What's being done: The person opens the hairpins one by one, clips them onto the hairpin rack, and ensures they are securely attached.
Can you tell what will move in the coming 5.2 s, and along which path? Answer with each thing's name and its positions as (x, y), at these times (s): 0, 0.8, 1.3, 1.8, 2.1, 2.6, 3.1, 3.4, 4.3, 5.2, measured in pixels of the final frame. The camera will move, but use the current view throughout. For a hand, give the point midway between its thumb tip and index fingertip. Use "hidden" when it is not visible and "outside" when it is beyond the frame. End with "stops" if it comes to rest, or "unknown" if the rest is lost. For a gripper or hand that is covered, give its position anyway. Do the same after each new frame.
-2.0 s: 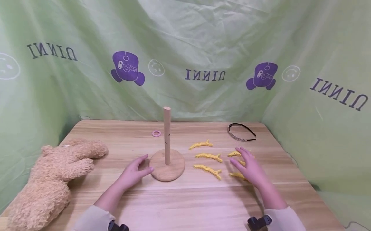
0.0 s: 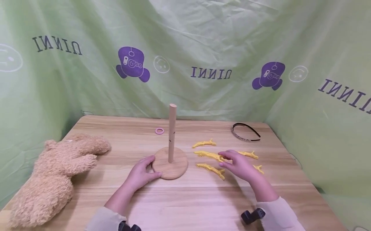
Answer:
yellow hair clip: (211, 155) (177, 154) (174, 156) stops
yellow hair clip: (256, 168) (256, 168) (256, 168) (256, 168) (256, 168) (256, 168) (256, 168) (250, 166) (246, 161) (194, 151)
right hand: (220, 160) (188, 156) (183, 157) (184, 155) (196, 155) (225, 157) (249, 163) (256, 169) (254, 166) (205, 154)

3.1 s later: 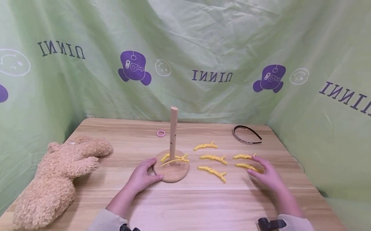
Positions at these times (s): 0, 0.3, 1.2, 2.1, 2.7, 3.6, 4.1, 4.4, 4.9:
yellow hair clip: (249, 167) (251, 169) (247, 163) (195, 153) (175, 154) stops
right hand: (251, 165) (258, 172) (256, 169) (206, 156) (186, 155) (185, 155) (207, 153) (222, 153) (243, 154)

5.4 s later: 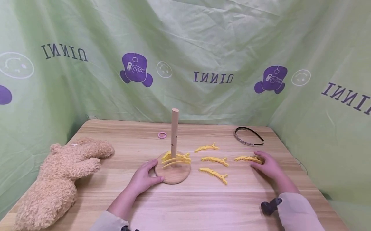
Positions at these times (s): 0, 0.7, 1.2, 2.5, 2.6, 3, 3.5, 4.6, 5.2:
yellow hair clip: (249, 158) (246, 158) (235, 151) (180, 151) (178, 151) (176, 152) stops
right hand: (253, 159) (256, 162) (246, 155) (192, 153) (190, 153) (187, 153) (186, 154) (214, 165) (222, 178)

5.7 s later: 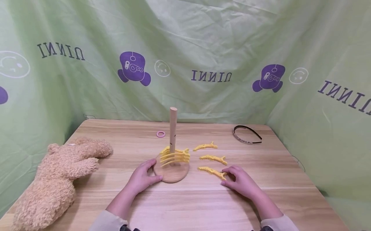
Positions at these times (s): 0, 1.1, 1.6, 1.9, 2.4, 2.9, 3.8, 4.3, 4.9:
yellow hair clip: (213, 171) (205, 147) (187, 145) (178, 145) (175, 147) stops
right hand: (222, 178) (217, 153) (198, 147) (190, 148) (187, 148) (185, 149) (201, 148) (217, 155) (223, 159)

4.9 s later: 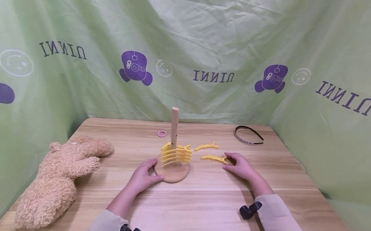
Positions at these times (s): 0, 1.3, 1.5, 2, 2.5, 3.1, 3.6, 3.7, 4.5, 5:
yellow hair clip: (214, 158) (211, 147) (208, 142) (192, 139) (178, 141) (176, 142) stops
right hand: (224, 160) (224, 150) (221, 146) (205, 142) (192, 144) (189, 145) (189, 145) (189, 145) (197, 140) (212, 142)

